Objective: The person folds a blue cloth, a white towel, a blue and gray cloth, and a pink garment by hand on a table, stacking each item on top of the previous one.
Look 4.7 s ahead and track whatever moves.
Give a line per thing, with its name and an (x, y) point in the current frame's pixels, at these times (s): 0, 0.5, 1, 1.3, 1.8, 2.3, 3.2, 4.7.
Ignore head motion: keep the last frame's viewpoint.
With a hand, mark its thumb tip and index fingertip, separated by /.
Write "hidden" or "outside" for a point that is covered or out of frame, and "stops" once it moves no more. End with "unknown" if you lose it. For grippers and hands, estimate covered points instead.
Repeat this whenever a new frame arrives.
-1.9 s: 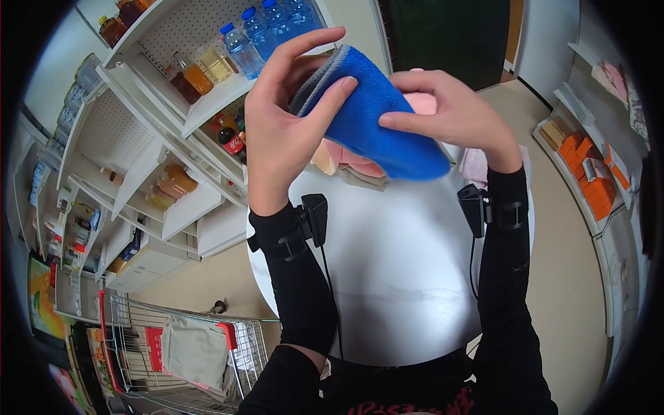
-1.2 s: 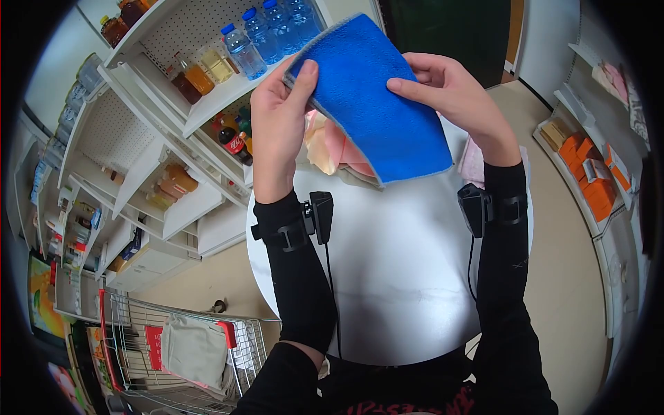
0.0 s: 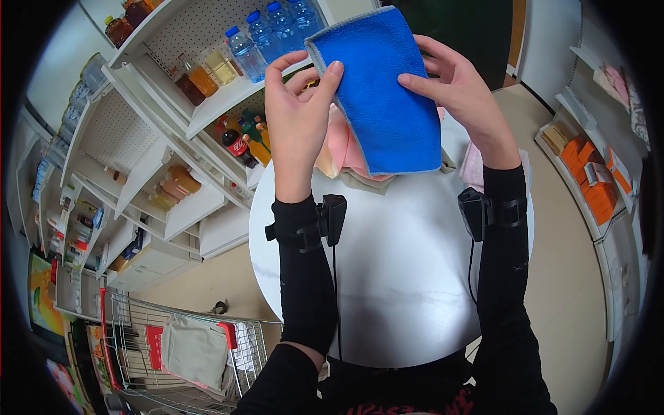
blue cloth with gray trim: (384, 93) (388, 89) (385, 77) (386, 102) (384, 89) (385, 95) (517, 144) (540, 177)
left hand: (338, 67)/(303, 56) (371, 91)/(358, 80) (341, 80)/(345, 65) (334, 90)/(350, 93) (338, 64)/(346, 57) (365, 84)/(359, 74) (479, 144)/(462, 132) (519, 179)/(524, 157)
right hand: (399, 74)/(403, 36) (404, 63)/(407, 31) (424, 70)/(405, 61) (440, 75)/(425, 94) (438, 65)/(439, 89) (421, 59)/(405, 49) (422, 80)/(423, 55) (382, 127)/(382, 103)

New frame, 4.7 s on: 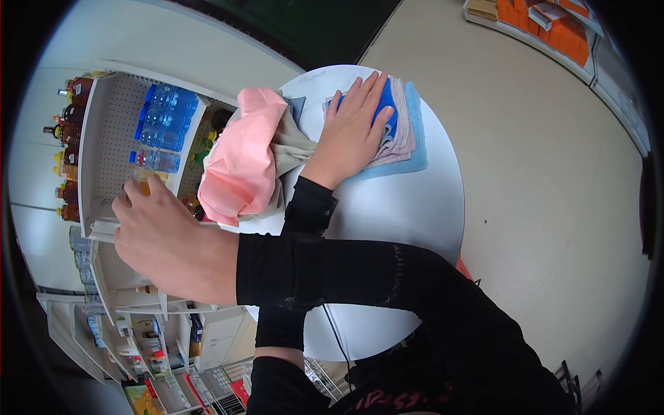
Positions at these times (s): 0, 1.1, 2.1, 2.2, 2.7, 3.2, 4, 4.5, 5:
blue cloth with gray trim: (382, 106) (303, 179) stops
pink and cream garment: (241, 156) (120, 235) (222, 248) (222, 248) (222, 248) (216, 241) (154, 307) (163, 294) (117, 316)
gray-green cloth: (289, 150) (289, 150) (238, 147) (216, 154) (217, 181) (210, 175) (212, 242) stops
left hand: (389, 112)/(384, 78) (117, 261)/(111, 252) (169, 170)/(158, 160) (140, 179)/(130, 170) (124, 178)/(117, 164) (244, 245)/(228, 230) (141, 312)/(129, 290) (143, 319)/(133, 302) (82, 313)/(75, 299)
right hand: (152, 253)/(145, 239) (184, 97)/(192, 84) (242, 85)/(232, 71) (238, 100)/(223, 83) (165, 210)/(155, 176) (170, 148)/(150, 128) (160, 278)/(139, 234) (125, 218)/(120, 180) unknown

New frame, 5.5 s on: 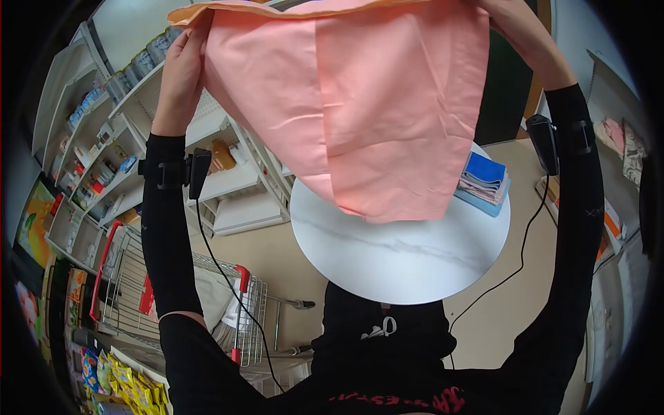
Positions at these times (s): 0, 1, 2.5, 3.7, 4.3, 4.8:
pink and cream garment: (358, 104) (382, 108) (289, 7) (425, 324) (430, 277) (415, 260)
left hand: (197, 23)/(212, 18) (267, 15)/outside unknown

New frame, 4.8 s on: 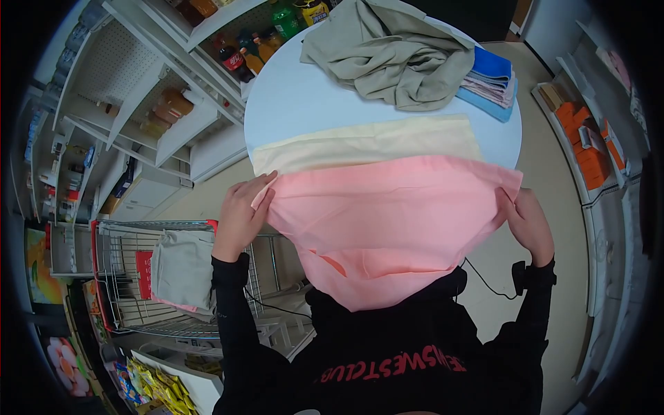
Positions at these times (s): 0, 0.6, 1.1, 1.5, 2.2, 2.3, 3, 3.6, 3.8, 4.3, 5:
pink and cream garment: (384, 207) (376, 191) (371, 183) (372, 184) (369, 184) (368, 184) (366, 190) (358, 165) (354, 149) (303, 33) (331, 161)
left hand: (268, 195)/(274, 176) (274, 147)/(271, 147) (267, 148)/(262, 149) (266, 147)/(258, 146) (258, 154)/(249, 156) (257, 158)/(249, 160) (249, 160)/(255, 158) (191, 152)/(201, 147) (138, 138)/(149, 124) unknown
right hand: (501, 202)/(494, 196) (468, 122)/(463, 118) (467, 118)/(462, 110) (460, 112)/(465, 110) (455, 122)/(459, 118) (453, 117)/(455, 114) (452, 112)/(448, 120) (515, 81)/(502, 79) (565, 45)/(546, 31) unknown

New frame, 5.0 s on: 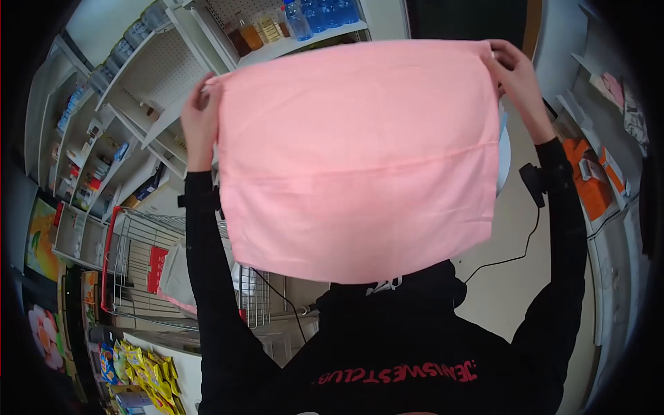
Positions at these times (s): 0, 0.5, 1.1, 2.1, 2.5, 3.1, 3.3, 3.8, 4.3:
pink and cream garment: (358, 161) (373, 166) (377, 162) (388, 161) (382, 159) (367, 176) (374, 168) (396, 160) (391, 166)
left hand: (219, 86)/(214, 76) (286, 121)/(283, 116) (283, 134)/(279, 128) (289, 174)/(285, 174) (289, 186)/(294, 190) (254, 192)/(254, 185) (262, 173)/(259, 163) (388, 195)/(394, 161) (330, 195)/(347, 173)
right hand: (483, 54)/(482, 45) (437, 85)/(438, 78) (449, 88)/(451, 81) (465, 168)/(472, 169) (463, 168)/(462, 147) (447, 215)/(431, 194) (440, 213)/(425, 187) (422, 193)/(416, 167) (422, 200)/(415, 166)

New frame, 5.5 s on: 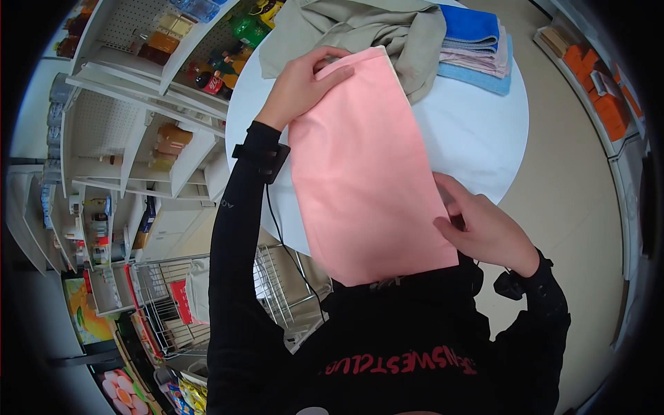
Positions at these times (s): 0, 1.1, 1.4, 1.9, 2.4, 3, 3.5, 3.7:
pink and cream garment: (368, 171) (362, 174) (364, 172) (363, 173) (352, 192) (354, 191) (353, 220) (351, 240)
left hand: (342, 71)/(336, 61) (315, 94)/(311, 85) (348, 68)/(341, 57) (331, 159)/(334, 124) (346, 272)/(340, 227) (329, 284)/(341, 261) (317, 303)/(326, 285) (307, 316)/(323, 299)
right hand: (440, 227)/(430, 178) (439, 224)/(428, 176) (443, 225)/(432, 181) (439, 227)/(434, 172) (435, 259)/(401, 216) (440, 253)/(396, 234) (439, 274)/(423, 268) (443, 292)/(430, 285)

